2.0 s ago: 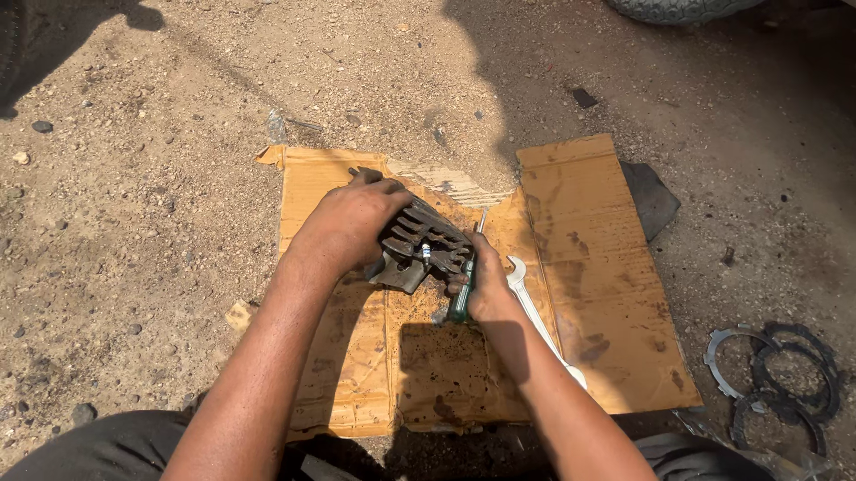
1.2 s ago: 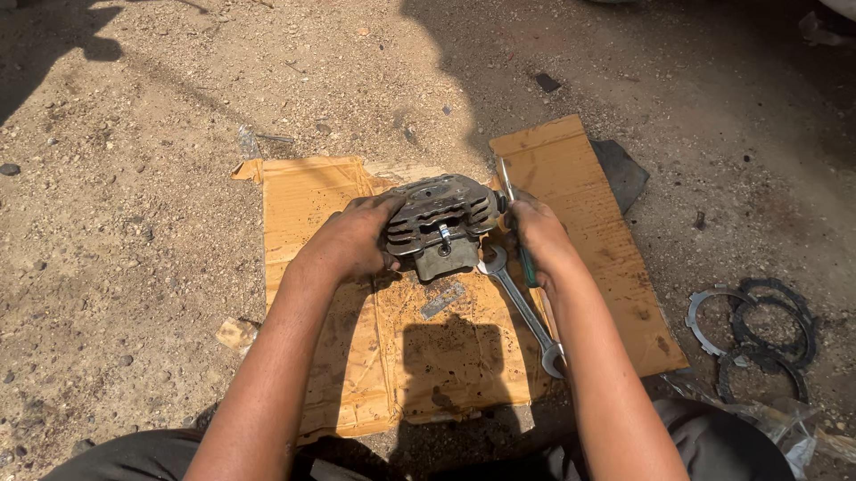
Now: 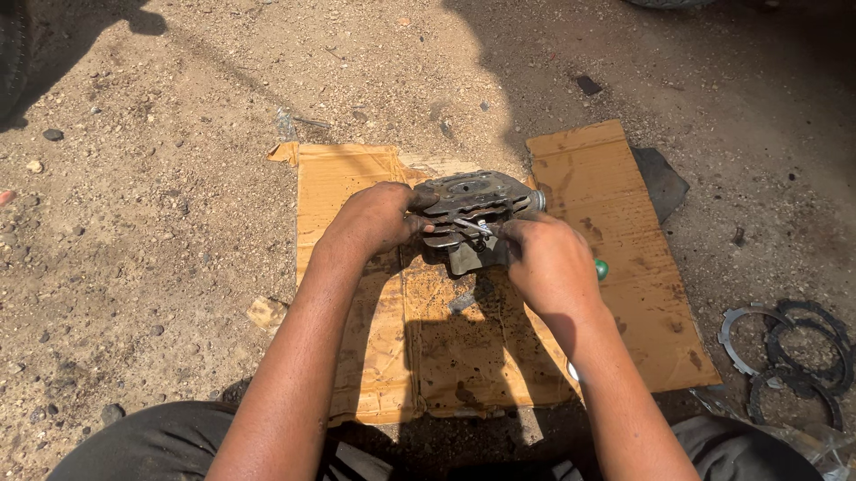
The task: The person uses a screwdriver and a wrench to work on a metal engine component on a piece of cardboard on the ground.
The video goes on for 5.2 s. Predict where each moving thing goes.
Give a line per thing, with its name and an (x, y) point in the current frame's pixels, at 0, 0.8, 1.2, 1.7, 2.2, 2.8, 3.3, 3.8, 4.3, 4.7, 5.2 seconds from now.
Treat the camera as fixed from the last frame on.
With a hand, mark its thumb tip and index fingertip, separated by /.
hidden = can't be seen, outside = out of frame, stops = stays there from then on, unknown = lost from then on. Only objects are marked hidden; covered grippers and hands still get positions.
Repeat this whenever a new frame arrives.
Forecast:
finned metal engine cylinder head: (472, 216) (473, 216) (474, 220) (464, 250) stops
green-handled screwdriver: (528, 244) (514, 258) (504, 276) (521, 282) (504, 306) (482, 315) (488, 301) stops
left hand: (427, 231)/(420, 204) (431, 227)/(424, 207) (434, 228)/(432, 200) (551, 345)/(566, 324) (514, 338)/(515, 309) (501, 359)/(525, 322) (492, 346)/(518, 314) (496, 350)/(518, 316) (491, 353)/(516, 321) (490, 345)/(512, 315) (488, 347)/(519, 318)
right hand: (517, 251)/(502, 233) (495, 260)/(484, 239) (472, 288)/(474, 244) (478, 270)/(475, 242) (448, 410)/(433, 395) (431, 285)/(449, 247) (450, 288)/(462, 253) (452, 282)/(463, 252) (453, 279)/(463, 256) stops

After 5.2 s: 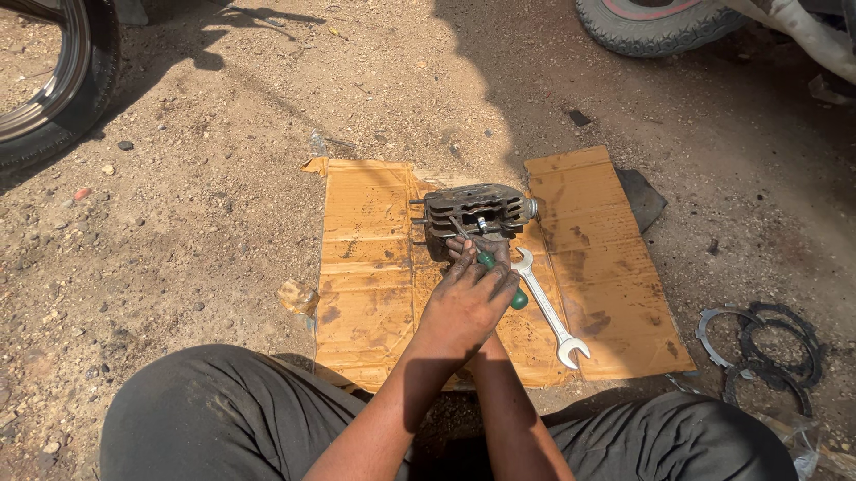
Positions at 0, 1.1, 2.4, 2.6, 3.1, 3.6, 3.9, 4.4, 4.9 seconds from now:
green-handled screwdriver: (488, 262) (489, 264) (512, 255) (510, 253) (506, 252) (479, 237) (494, 254) (492, 251) (485, 255)
large silver open-ended wrench: (547, 307) (547, 307) (566, 295) (672, 303) (669, 373) (641, 342) (648, 349) (636, 343) (639, 340)
left hand: (489, 304)/(514, 277) (495, 299)/(512, 283) (500, 310)/(533, 259) (503, 297)/(533, 252) (501, 299)/(527, 253) (473, 258)/(486, 230) (499, 283)/(519, 261) (501, 278)/(519, 256) (486, 291)/(508, 256)
right hand: (460, 254)/(467, 245) (465, 249)/(471, 247) (563, 313)/(571, 318) (613, 319)/(619, 318) (576, 344)/(594, 347) (566, 344)/(584, 340) (574, 346)/(595, 344) (568, 347)/(584, 341) (570, 341)/(589, 335)

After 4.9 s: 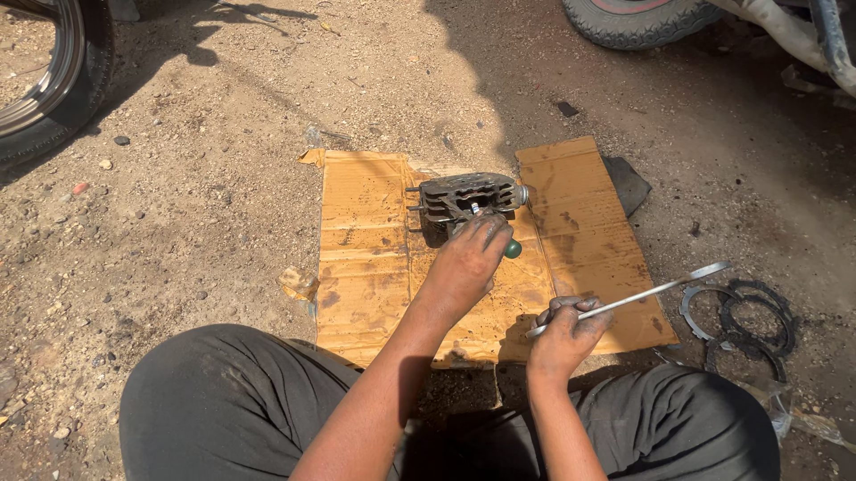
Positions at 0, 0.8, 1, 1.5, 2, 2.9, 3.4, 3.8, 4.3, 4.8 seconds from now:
green-handled screwdriver: (486, 230) (482, 232) (483, 232) (480, 231) (479, 229) (482, 234) (481, 227) (481, 223) (461, 216) (476, 224)
large silver open-ended wrench: (629, 299) (626, 299) (627, 300) (621, 296) (593, 280) (612, 291) (609, 287) (610, 261) (589, 292) (642, 317)
left hand: (486, 264)/(507, 229) (481, 277)/(495, 226) (481, 277)/(495, 226) (472, 263)/(491, 221) (469, 258)/(488, 220) (489, 268)/(503, 235) (484, 255)/(497, 223) (484, 248)/(499, 216) (452, 240)/(461, 201) (483, 253)/(495, 221)
right hand: (565, 309)/(583, 301) (563, 306)/(581, 302) (563, 307)/(581, 301) (562, 308)/(578, 301) (540, 306)/(551, 302) (559, 306)/(570, 303) (557, 305)/(568, 302) (571, 297)/(574, 292) (528, 305)/(537, 309) (566, 315)/(569, 322)

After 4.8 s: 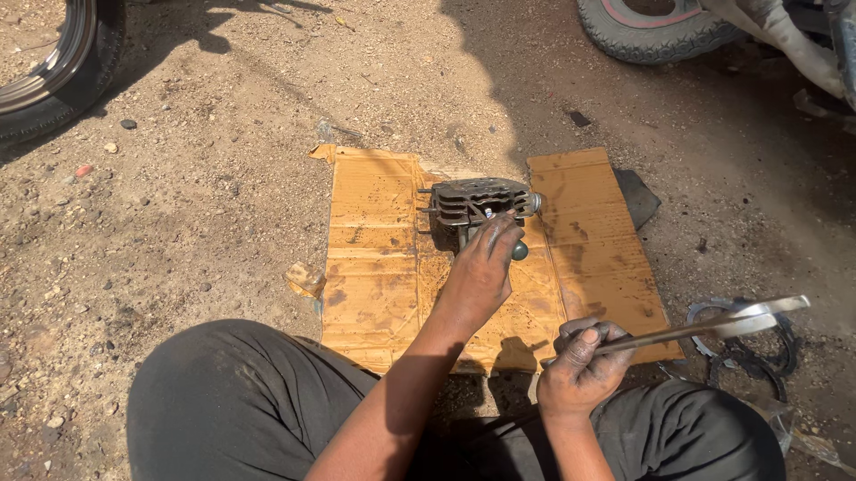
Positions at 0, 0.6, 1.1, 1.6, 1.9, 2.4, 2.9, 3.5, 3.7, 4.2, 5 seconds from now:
green-handled screwdriver: (496, 231) (496, 230) (485, 221) (506, 231) (503, 228) (505, 227) (499, 227) (496, 215) (421, 192) (441, 199) (435, 206)
large silver open-ended wrench: (669, 335) (662, 331) (640, 296) (669, 315) (666, 315) (650, 310) (632, 266) (566, 216) (620, 217) (599, 222) (572, 231)
left hand: (501, 260)/(517, 229) (495, 253)/(513, 224) (480, 251)/(492, 214) (508, 258)/(525, 230) (505, 252)/(523, 223) (506, 253)/(525, 223) (489, 247)/(505, 214) (487, 226)/(489, 195) (410, 184)/(415, 176) (437, 187)/(435, 185) (442, 203)/(442, 196)
right hand: (586, 328)/(587, 335) (582, 332)/(585, 338) (584, 307)/(585, 316) (607, 316)/(605, 324) (603, 319)/(600, 325) (583, 319)/(584, 322) (586, 287)/(588, 301) (555, 251)/(572, 258) (590, 251)/(603, 266) (576, 255)/(590, 271) (557, 266)/(572, 274)

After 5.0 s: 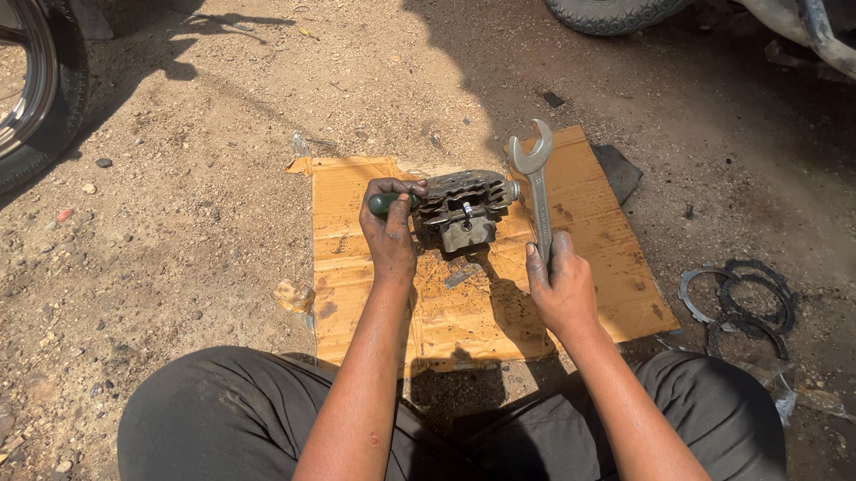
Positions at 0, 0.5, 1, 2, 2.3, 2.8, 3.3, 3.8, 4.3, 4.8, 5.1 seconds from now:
green-handled screwdriver: (400, 203) (413, 203) (394, 190) (357, 163) (402, 182) (407, 202) (368, 201) (375, 213) (375, 205) (376, 203) (385, 207)
large silver open-ended wrench: (540, 211) (533, 215) (480, 241) (621, 207) (599, 208) (596, 212) (591, 213) (586, 213) (579, 217) (561, 218) (553, 219)
left hand: (407, 199)/(405, 192) (426, 194)/(421, 191) (456, 211)/(458, 184) (342, 154)/(343, 151) (413, 176)/(405, 165) (419, 200)/(421, 192) (371, 189)/(359, 188) (371, 205)/(364, 205) (380, 192)/(369, 196) (373, 191)/(358, 199) (395, 195)/(383, 206)
right hand: (529, 248)/(546, 254) (525, 250)/(547, 258) (482, 274)/(497, 272) (583, 238)/(581, 253) (565, 239)/(567, 259) (564, 240)/(563, 260) (560, 244)/(560, 266) (553, 249)/(555, 267) (548, 251)/(549, 272) (535, 253)/(538, 270) (529, 255)/(533, 272)

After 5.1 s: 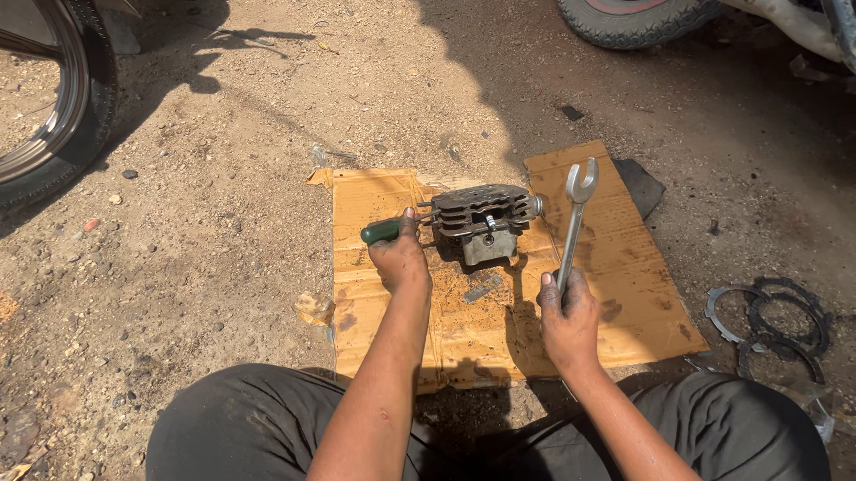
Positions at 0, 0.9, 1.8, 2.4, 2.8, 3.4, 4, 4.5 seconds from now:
green-handled screwdriver: (400, 227) (401, 223) (371, 215) (377, 212) (401, 244) (384, 223) (394, 218) (400, 219)
large silver open-ended wrench: (570, 242) (616, 258) (609, 262) (600, 264) (590, 267) (596, 270) (593, 268) (605, 275)
left hand: (409, 215)/(397, 226) (389, 213)/(399, 218) (352, 203)/(360, 208) (365, 198)/(360, 196) (400, 231)/(398, 244) (378, 206)/(386, 234) (385, 209)/(384, 229) (386, 206)/(394, 227)
right hand: (545, 278)/(549, 295) (591, 269)/(583, 282) (585, 270)/(578, 284) (579, 271)/(570, 285) (568, 275)/(561, 287) (575, 277)/(567, 287) (573, 275)/(566, 288) (588, 276)/(580, 289)

